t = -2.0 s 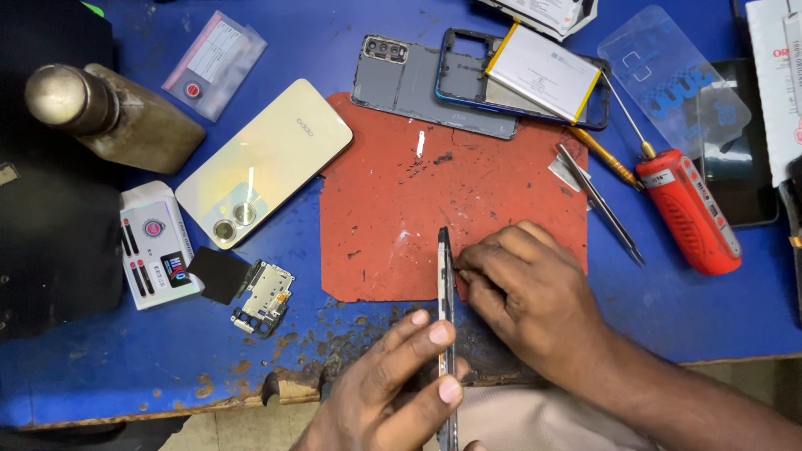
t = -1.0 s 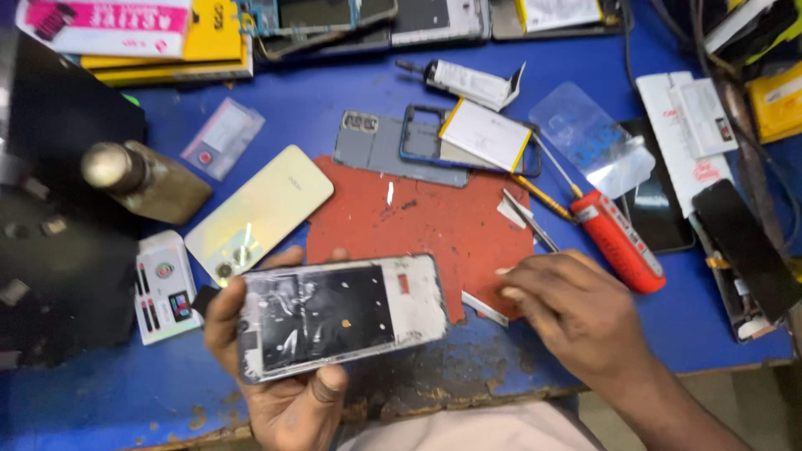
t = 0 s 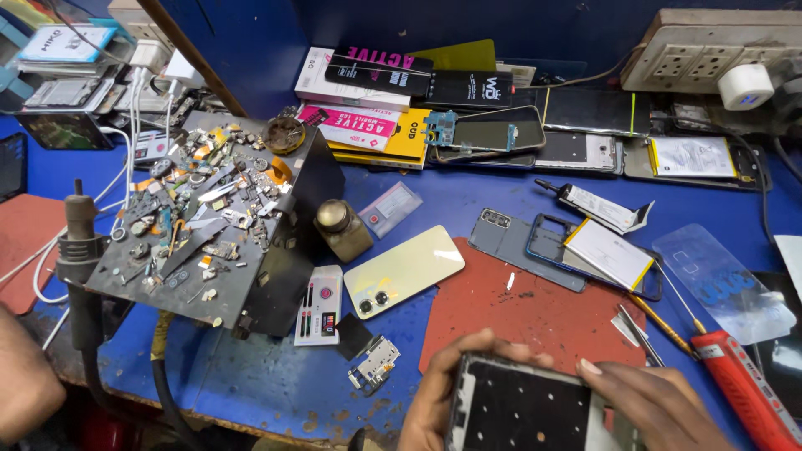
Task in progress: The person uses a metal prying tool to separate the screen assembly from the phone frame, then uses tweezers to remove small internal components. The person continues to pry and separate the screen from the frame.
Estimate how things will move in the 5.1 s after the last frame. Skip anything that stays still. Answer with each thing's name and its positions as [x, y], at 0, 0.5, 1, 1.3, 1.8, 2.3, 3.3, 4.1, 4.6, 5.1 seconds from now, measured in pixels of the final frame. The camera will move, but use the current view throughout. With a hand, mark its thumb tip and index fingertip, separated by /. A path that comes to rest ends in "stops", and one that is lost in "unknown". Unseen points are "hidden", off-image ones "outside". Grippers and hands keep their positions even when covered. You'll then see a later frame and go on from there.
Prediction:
opened phone frame: [539, 411] outside [380, 424] [391, 415] [413, 414] [463, 415] [458, 416] [410, 385] [435, 384] [421, 378]
replacement screen with green backing: hidden hidden hidden hidden hidden hidden [527, 381] [648, 345] [655, 394] [626, 435]
white HIKO paper sleeve: [792, 261] [792, 261] [792, 261] [792, 261] [738, 258] [679, 255] hidden [728, 305] stops
small white box: outside outside outside outside [778, 245] outside stops
left hand: [494, 433]/[489, 337] outside/[503, 368] [317, 395]/[377, 333] [335, 380]/[379, 328] [353, 375]/[403, 324] [442, 371]/[462, 318] [458, 397]/[458, 326] [337, 330]/[403, 276] [351, 376]/[400, 280] [347, 405]/[377, 285]
right hand: [610, 434]/[601, 372] outside/[513, 392] [654, 407]/[665, 399] outside [789, 285]/outside [772, 305]/[766, 271] [625, 394]/[625, 299] [675, 390]/[640, 335] outside/[636, 361] outside/[619, 394]

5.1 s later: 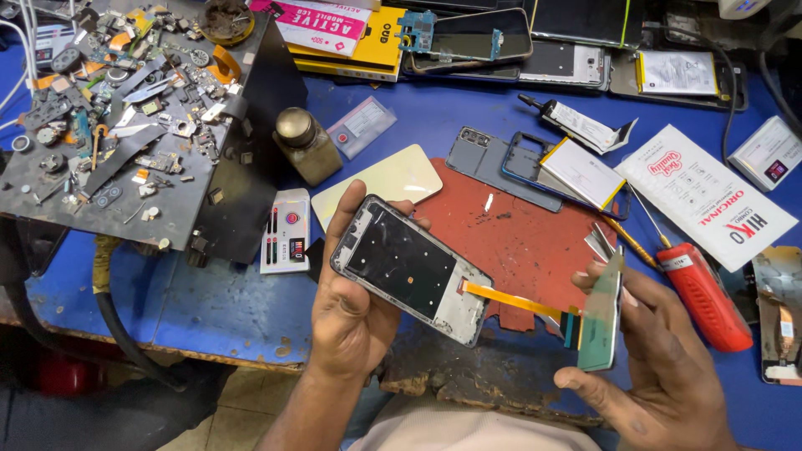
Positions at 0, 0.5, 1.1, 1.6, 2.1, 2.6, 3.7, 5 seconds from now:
opened phone frame: [411, 271] [464, 300] [462, 298] [479, 300] [451, 299] [462, 313] [442, 305] [482, 286]
replacement screen with green backing: [601, 313] [548, 308] [469, 293] [482, 300] hidden hidden hidden hidden
left hand: [339, 293]/[360, 185] [431, 344]/[422, 231] [440, 330]/[438, 224] [416, 279]/[422, 207] [355, 260]/[447, 193] [401, 264]/[479, 222] [367, 240]/[442, 202] [473, 303]/[477, 290]
right hand: [562, 376]/[601, 275] [513, 383]/[561, 293] [473, 370]/[476, 288] [509, 343]/[506, 277] [507, 324]/[511, 269] [479, 317]/[459, 288] [521, 303]/[511, 258] [489, 334]/[485, 315]

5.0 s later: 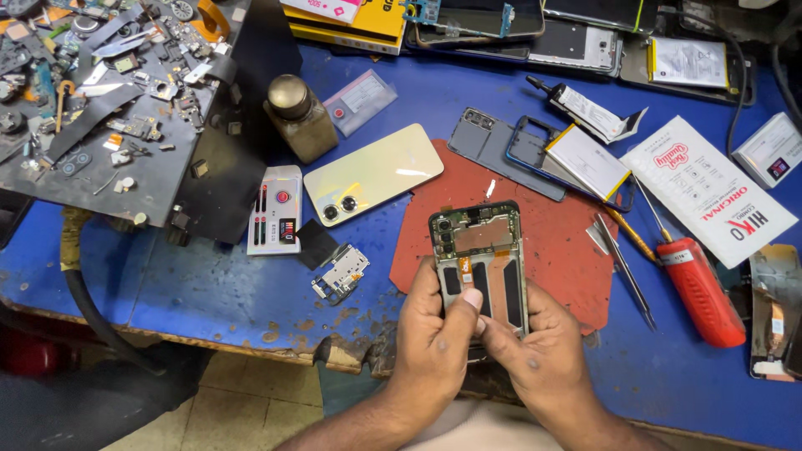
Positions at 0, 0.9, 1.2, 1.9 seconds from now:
opened phone frame: [480, 276] [472, 283] [446, 293] [418, 276]
left hand: [472, 293]/[476, 280] [455, 261]/[467, 239] [438, 269]/[448, 194] [334, 226]/[401, 180]
right hand: [485, 325]/[481, 305] [475, 327]/[468, 300] [475, 337]/[459, 307] [566, 180]/[599, 127]

